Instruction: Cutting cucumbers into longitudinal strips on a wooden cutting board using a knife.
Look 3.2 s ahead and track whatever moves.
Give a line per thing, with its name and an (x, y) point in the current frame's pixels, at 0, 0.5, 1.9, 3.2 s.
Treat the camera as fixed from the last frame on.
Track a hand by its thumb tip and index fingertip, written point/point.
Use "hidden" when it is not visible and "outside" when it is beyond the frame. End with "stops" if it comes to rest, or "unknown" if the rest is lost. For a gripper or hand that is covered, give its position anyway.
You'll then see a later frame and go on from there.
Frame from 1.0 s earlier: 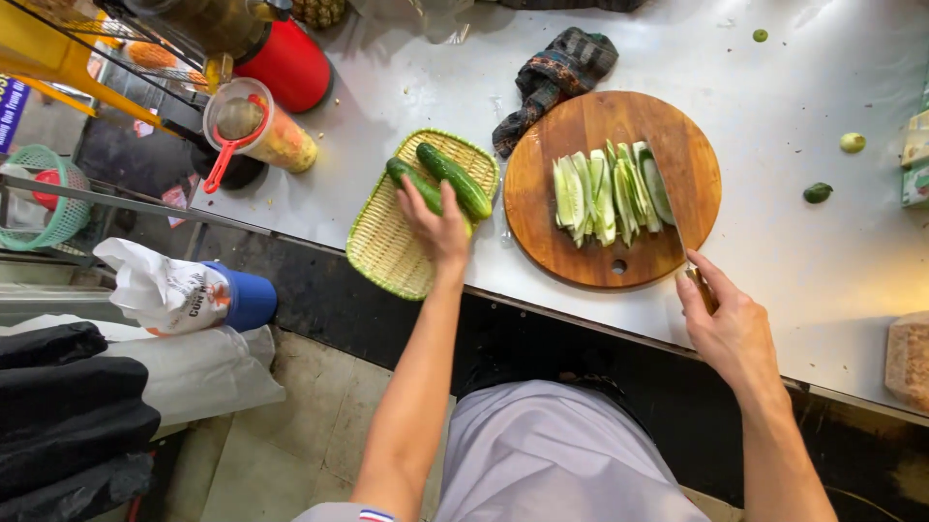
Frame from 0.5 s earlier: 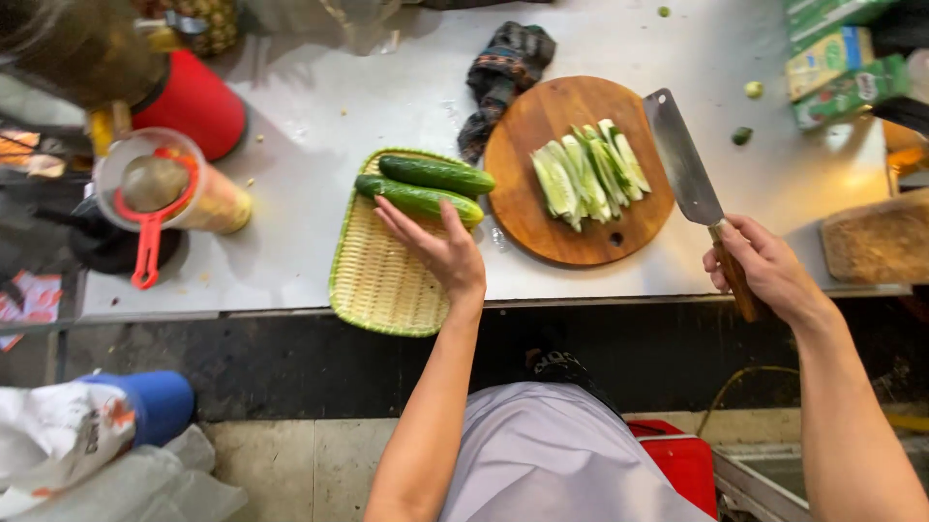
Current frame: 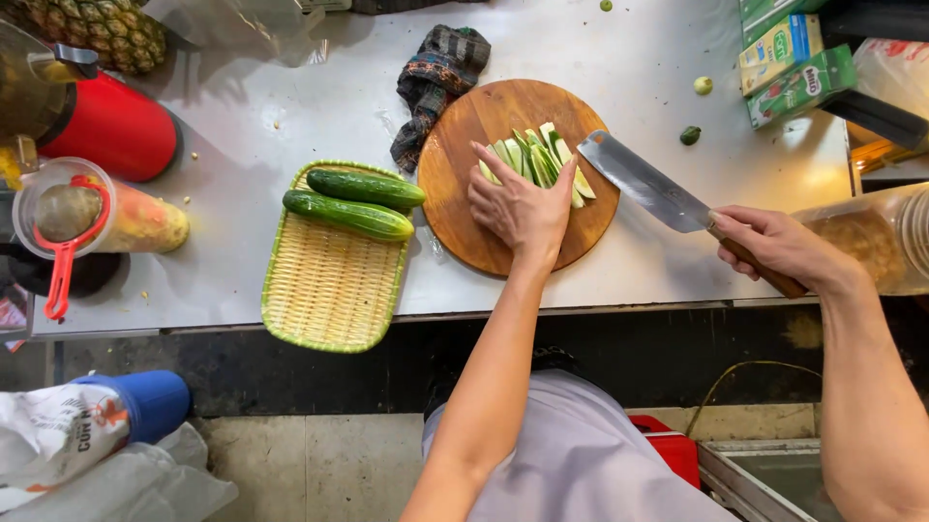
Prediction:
wooden-handled cleaver knife: (682, 207) (672, 243) (357, 374) (543, 164)
bunch of cucumber strips: (537, 164) (576, 173) (377, 278) (381, 254)
woven basket with green rim: (338, 257) (338, 257) (338, 257) (383, 241)
whole cucumber with pale tip: (348, 216) (348, 216) (348, 216) (390, 188)
whole dark green cucumber: (366, 188) (366, 188) (366, 188) (401, 161)
left hand: (574, 162)/(469, 142) (595, 194)/(539, 110) (384, 309)/(390, 224) (324, 281)/(347, 231)
right hand: (715, 220)/(703, 236) (689, 244)/(676, 265) (393, 386)/(384, 379) (495, 256)/(517, 231)

